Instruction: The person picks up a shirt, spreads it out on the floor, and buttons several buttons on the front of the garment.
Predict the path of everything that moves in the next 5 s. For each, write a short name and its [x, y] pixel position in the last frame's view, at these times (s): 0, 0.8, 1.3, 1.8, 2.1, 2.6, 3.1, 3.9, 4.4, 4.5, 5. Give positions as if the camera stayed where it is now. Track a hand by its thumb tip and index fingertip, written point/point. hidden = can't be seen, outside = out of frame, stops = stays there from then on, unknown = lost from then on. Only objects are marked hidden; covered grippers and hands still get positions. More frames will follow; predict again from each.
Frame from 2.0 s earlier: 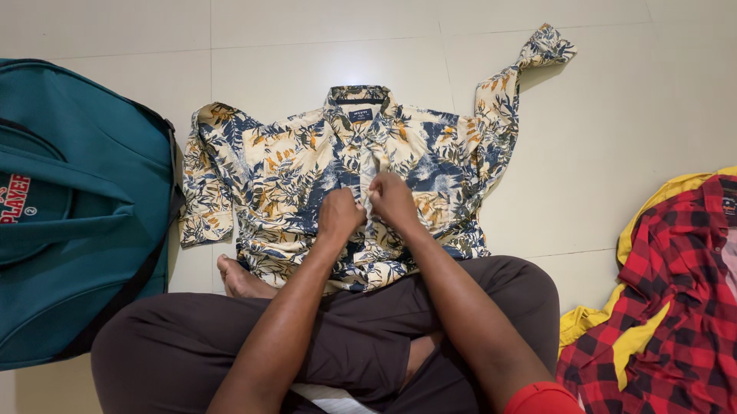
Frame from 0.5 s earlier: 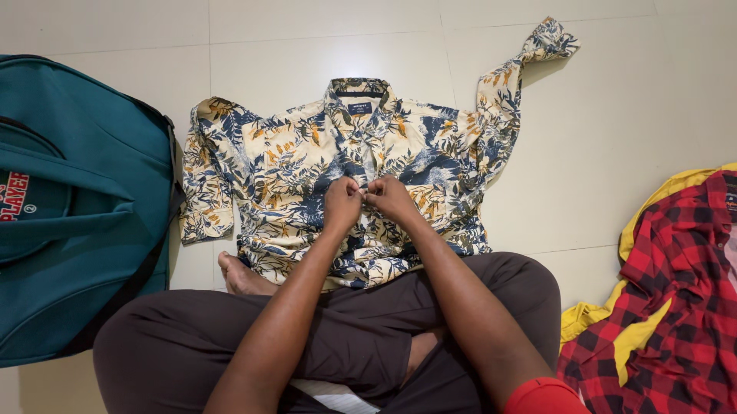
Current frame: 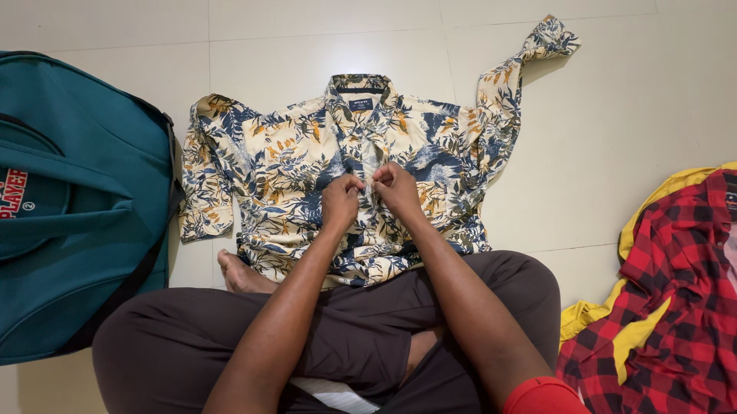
right hand: [375, 184]/[377, 178] [375, 185]/[375, 183] [375, 188]/[375, 181] [371, 188]/[372, 189] stops

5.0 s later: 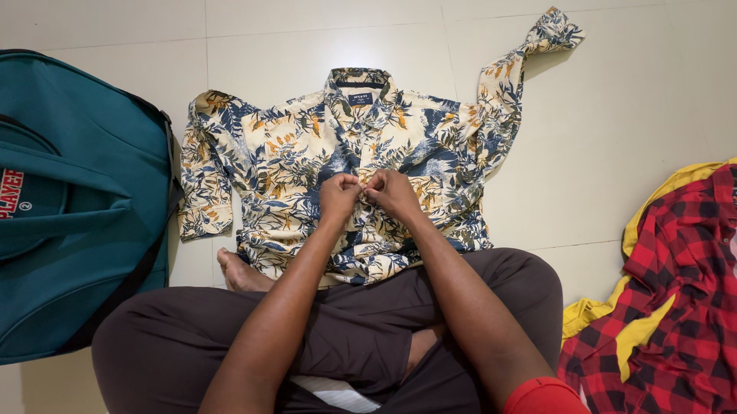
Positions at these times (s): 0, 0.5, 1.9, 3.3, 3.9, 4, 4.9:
cream leaf-print shirt: [363, 178] [363, 178] [363, 180] [367, 196] [362, 212] [361, 213] [358, 201]
left hand: [361, 185]/[360, 182] [360, 184]/[358, 181] [361, 188]/[351, 176] [351, 150]/[360, 139] [347, 223]/[350, 206] [343, 229]/[348, 210] [360, 190]/[354, 189]
right hand: [368, 192]/[372, 191] [368, 192]/[372, 189] [370, 189]/[378, 180] [344, 252]/[350, 245] [352, 267]/[358, 266] [348, 271]/[352, 267] [373, 187]/[380, 180]

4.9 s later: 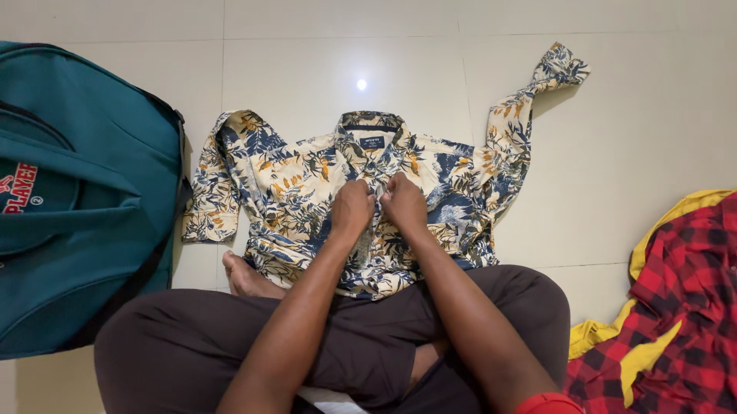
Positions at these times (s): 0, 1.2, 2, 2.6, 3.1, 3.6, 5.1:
left hand: [373, 197]/[367, 196] [369, 187]/[367, 189] [373, 188]/[369, 186] [374, 187]/[368, 188] [374, 182]/[375, 179] [372, 189]/[372, 181] [374, 187]/[372, 185]

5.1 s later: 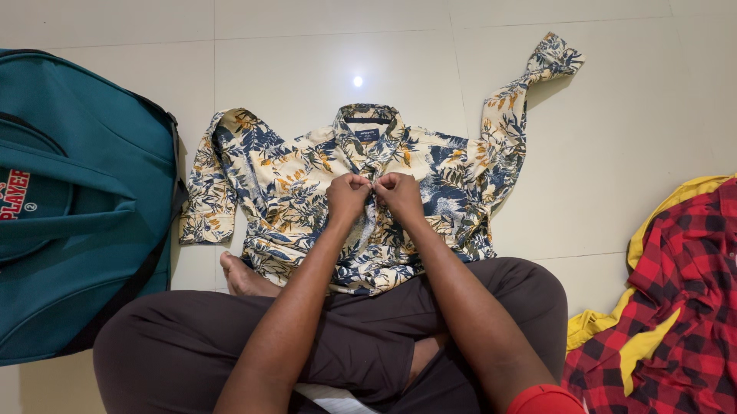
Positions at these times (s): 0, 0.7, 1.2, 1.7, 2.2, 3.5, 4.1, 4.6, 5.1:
cream leaf-print shirt: [368, 202] [368, 201] [367, 202] [368, 202] [368, 202] [319, 220] [323, 204] [351, 190] [360, 178]
left hand: [369, 186]/[366, 184] [370, 182]/[365, 182] [366, 182]/[364, 181] [364, 183]/[363, 181] [364, 183]/[361, 178] [280, 152]/[251, 141] [243, 228]/[231, 206] [247, 215]/[243, 193] [200, 182]/[191, 162]
right hand: [375, 184]/[377, 187] [373, 188]/[374, 186] [371, 189]/[374, 187] [372, 191]/[374, 186] [372, 187]/[373, 184] [419, 268]/[420, 228] [381, 232]/[380, 225] [350, 267]/[354, 238] [448, 205]/[446, 192]

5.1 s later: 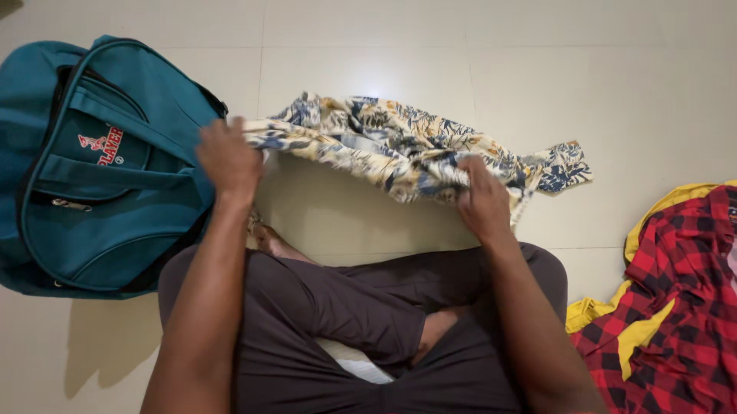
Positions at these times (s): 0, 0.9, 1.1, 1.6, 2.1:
cream leaf-print shirt: [386, 147] [387, 135] [386, 149] [389, 140] [395, 135]
left hand: [245, 142]/[239, 125] [283, 65]/[236, 18] [309, 154]/[278, 122] [296, 189]/[281, 193] [319, 178]/[314, 161]
right hand: [465, 176]/[463, 163] [529, 110]/[548, 102] [496, 180]/[507, 176] [464, 211]/[479, 207] [521, 146]/[519, 146]

